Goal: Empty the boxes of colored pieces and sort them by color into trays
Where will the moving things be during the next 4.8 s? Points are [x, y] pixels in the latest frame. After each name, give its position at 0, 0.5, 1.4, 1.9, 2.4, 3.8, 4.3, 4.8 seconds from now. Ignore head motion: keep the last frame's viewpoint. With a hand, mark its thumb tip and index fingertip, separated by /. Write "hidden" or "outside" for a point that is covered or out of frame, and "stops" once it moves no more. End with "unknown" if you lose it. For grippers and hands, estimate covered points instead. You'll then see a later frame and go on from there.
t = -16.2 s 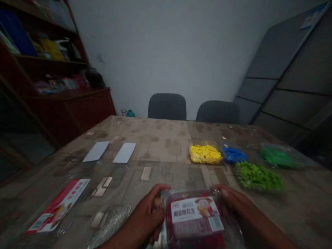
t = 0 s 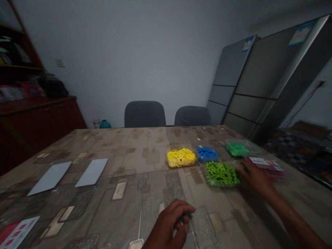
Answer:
clear tray of lime green pieces: [222, 174] [186, 217] [174, 221] hidden hidden [146, 238] [147, 231] [146, 234]
clear lid with red and white label: [17, 232] [17, 232] [17, 232] outside outside hidden hidden hidden
left hand: [184, 227]/[196, 214] [179, 235]/[183, 215] [102, 248]/[118, 218] unknown
right hand: [237, 168]/[235, 165] [207, 199]/[199, 182] [195, 193]/[191, 182] unknown

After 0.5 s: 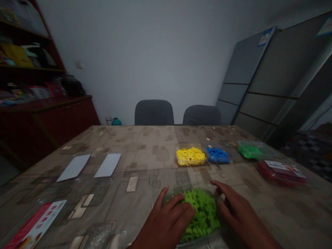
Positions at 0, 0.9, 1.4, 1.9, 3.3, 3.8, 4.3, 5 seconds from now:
clear tray of lime green pieces: [196, 214] [184, 218] hidden hidden [158, 230] [160, 223] [161, 225] [165, 232]
clear lid with red and white label: [36, 225] [36, 225] [32, 228] [29, 229] hidden hidden hidden [149, 229]
left hand: [190, 231]/[194, 213] [120, 234]/[133, 209] unknown
right hand: [218, 199]/[209, 182] [205, 192]/[201, 181] unknown

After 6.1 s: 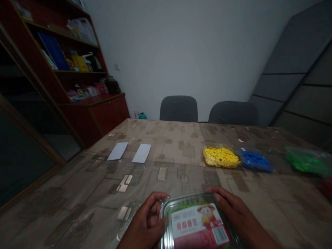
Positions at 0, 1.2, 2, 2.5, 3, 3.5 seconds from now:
left hand: [171, 216]/[168, 203] [169, 208]/[165, 196] [169, 202]/[168, 195] [172, 208]/[168, 197] [168, 211]/[166, 204] [170, 215]/[167, 208]
right hand: [211, 191]/[203, 195] [212, 187]/[204, 197] [213, 186]/[206, 197] [216, 186]/[206, 193] [211, 187]/[204, 194] [210, 187]/[205, 196]

